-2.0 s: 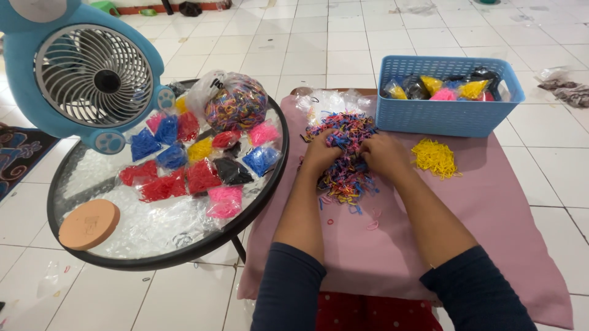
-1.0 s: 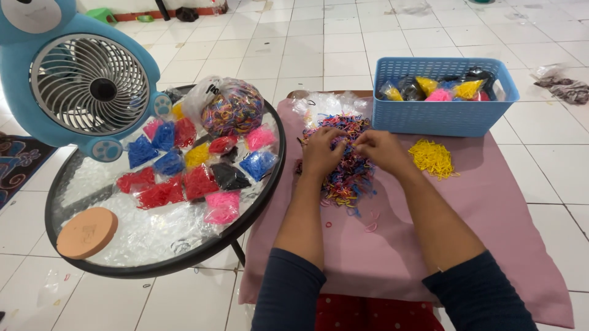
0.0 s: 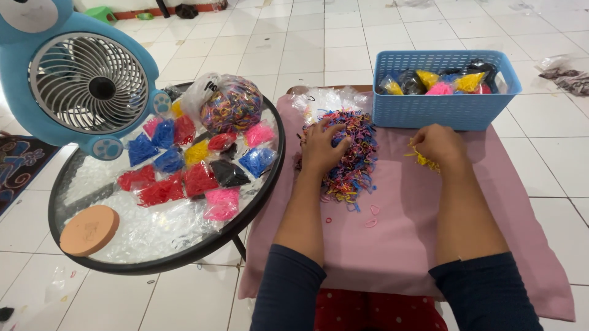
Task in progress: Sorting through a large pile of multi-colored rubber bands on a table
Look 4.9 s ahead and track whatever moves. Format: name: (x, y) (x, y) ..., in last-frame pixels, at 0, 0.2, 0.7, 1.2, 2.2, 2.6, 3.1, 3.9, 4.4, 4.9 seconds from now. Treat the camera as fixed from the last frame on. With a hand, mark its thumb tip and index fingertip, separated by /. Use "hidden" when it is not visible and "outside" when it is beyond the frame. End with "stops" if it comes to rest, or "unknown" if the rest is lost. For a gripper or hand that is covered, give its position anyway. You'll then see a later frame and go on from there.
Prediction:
left hand: (351, 139)/(345, 127) (351, 140)/(344, 126) (363, 181)/(355, 147) (347, 156)/(345, 139) (345, 149)/(343, 135) (338, 146)/(336, 133) (340, 145)/(337, 133) (344, 144)/(333, 128) (340, 143)/(337, 132) (337, 144)/(332, 131)
right hand: (420, 148)/(414, 143) (388, 163)/(384, 161) (379, 169)/(376, 166) (377, 157)/(372, 156) (353, 152)/(354, 150) (360, 147)/(357, 146) (354, 144)/(354, 143) (348, 146)/(348, 143) (344, 148)/(344, 143) (378, 143)/(379, 141)

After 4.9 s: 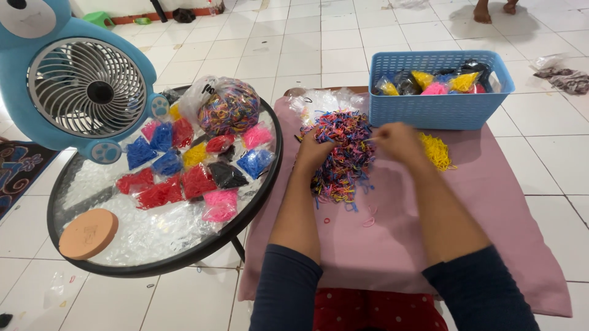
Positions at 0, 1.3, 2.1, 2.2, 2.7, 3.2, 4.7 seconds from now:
left hand: (333, 144)/(327, 132) (356, 156)/(344, 129) (338, 153)/(336, 132) (343, 146)/(340, 128) (328, 126)/(332, 121) (344, 143)/(331, 128) (338, 155)/(338, 139)
right hand: (373, 143)/(374, 141) (423, 143)/(420, 143) (358, 153)/(353, 137) (354, 159)/(347, 148) (320, 195)/(313, 179) (349, 151)/(343, 134) (373, 128)/(373, 127)

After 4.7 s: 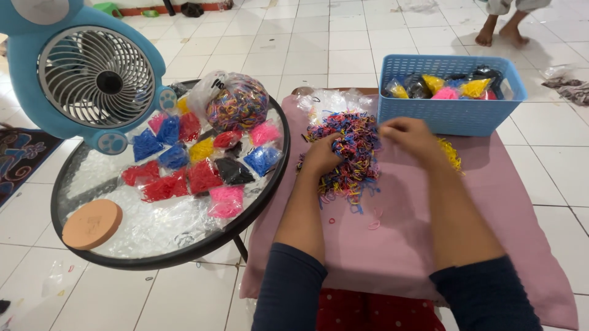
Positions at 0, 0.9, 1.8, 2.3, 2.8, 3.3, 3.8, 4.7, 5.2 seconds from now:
right hand: (381, 130)/(380, 129) (359, 164)/(357, 160) (361, 164)/(360, 162) (376, 152)/(374, 151) (366, 164)/(364, 163) (359, 173)/(359, 170) (384, 156)/(384, 154) (366, 161)/(364, 159) (385, 150)/(384, 146)

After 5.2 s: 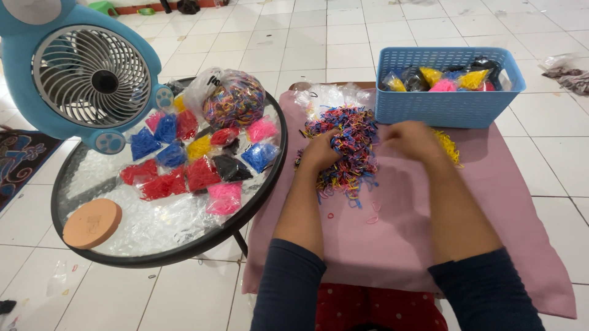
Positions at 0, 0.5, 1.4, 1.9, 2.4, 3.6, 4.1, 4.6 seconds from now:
left hand: (344, 150)/(343, 136) (344, 151)/(343, 135) (344, 152)/(343, 136) (344, 150)/(343, 136) (348, 149)/(342, 133) (342, 128)/(346, 123) (330, 122)/(335, 122) (337, 125)/(340, 124)
right hand: (384, 146)/(382, 142) (384, 141)/(380, 138) (397, 133)/(393, 131) (413, 150)/(407, 142) (369, 142)/(366, 135) (365, 159)/(361, 156) (342, 161)/(333, 156) (352, 147)/(346, 139)

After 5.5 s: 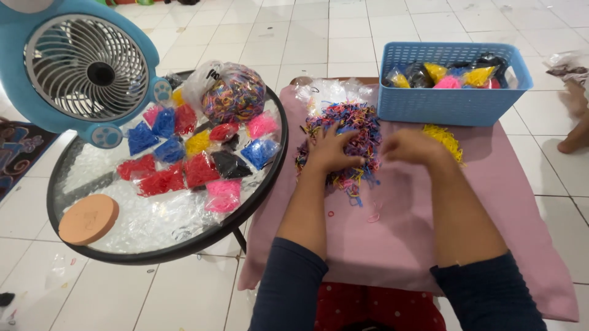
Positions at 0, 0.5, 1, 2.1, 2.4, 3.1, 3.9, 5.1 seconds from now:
left hand: (365, 163)/(360, 134) (336, 151)/(339, 135) (338, 141)/(331, 124) (334, 131)/(336, 127) (333, 131)/(334, 126) (332, 131)/(332, 124) (342, 137)/(342, 126) (334, 130)/(348, 116)
right hand: (383, 159)/(379, 156) (357, 162)/(355, 160) (354, 164)/(351, 163) (338, 164)/(340, 148) (342, 149)/(340, 147) (346, 167)/(345, 161) (352, 156)/(350, 153) (383, 140)/(379, 136)

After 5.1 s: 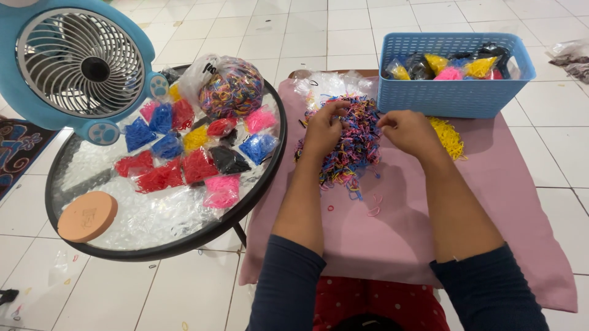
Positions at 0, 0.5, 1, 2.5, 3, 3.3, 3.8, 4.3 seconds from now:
left hand: (334, 121)/(348, 105) (345, 111)/(347, 105) (327, 100)/(336, 104) (336, 112)/(336, 110) (330, 104)/(331, 101) (346, 109)/(338, 102) (347, 132)/(344, 116) (345, 128)/(342, 118)
right hand: (384, 130)/(380, 126) (336, 154)/(333, 149) (317, 156)/(313, 153) (330, 106)/(339, 91) (342, 109)/(340, 105) (350, 106)/(350, 101) (360, 119)/(356, 112) (363, 118)/(358, 112)

